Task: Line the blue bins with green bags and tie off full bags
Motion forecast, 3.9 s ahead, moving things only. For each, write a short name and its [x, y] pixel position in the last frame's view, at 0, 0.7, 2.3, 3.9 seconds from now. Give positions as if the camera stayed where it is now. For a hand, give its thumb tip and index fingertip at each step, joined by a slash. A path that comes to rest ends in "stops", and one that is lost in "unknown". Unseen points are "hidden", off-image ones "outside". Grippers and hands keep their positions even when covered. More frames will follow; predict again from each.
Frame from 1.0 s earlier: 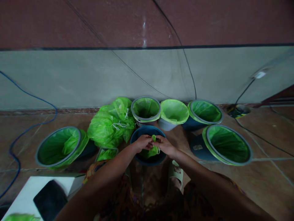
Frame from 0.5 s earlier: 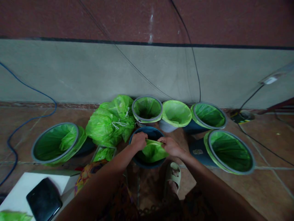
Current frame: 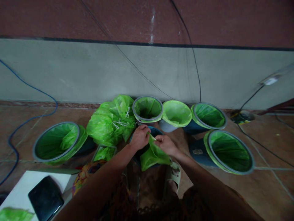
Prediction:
green plastic bin liner: [153, 155] [152, 147] [153, 151] [156, 151]
left hand: [148, 136]/[152, 133] [136, 133]/[138, 133] [137, 136]/[135, 132] [138, 126]/[138, 127]
right hand: [153, 142]/[155, 144] [166, 145]/[167, 142] [162, 140]/[158, 138] [164, 141]/[164, 129]

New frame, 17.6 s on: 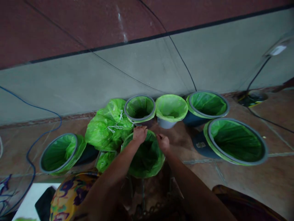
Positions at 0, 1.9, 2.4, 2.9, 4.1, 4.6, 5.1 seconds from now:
grey plastic bin rim ring: [140, 108] [140, 108] [139, 108] [138, 108] [145, 149] stops
right hand: [157, 135]/[155, 137] [169, 145]/[169, 143] unknown

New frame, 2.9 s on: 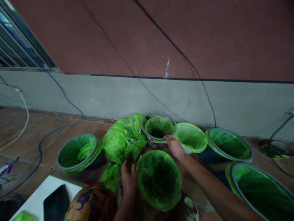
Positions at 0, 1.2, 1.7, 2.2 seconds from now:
grey plastic bin rim ring: [159, 127] [158, 172] stops

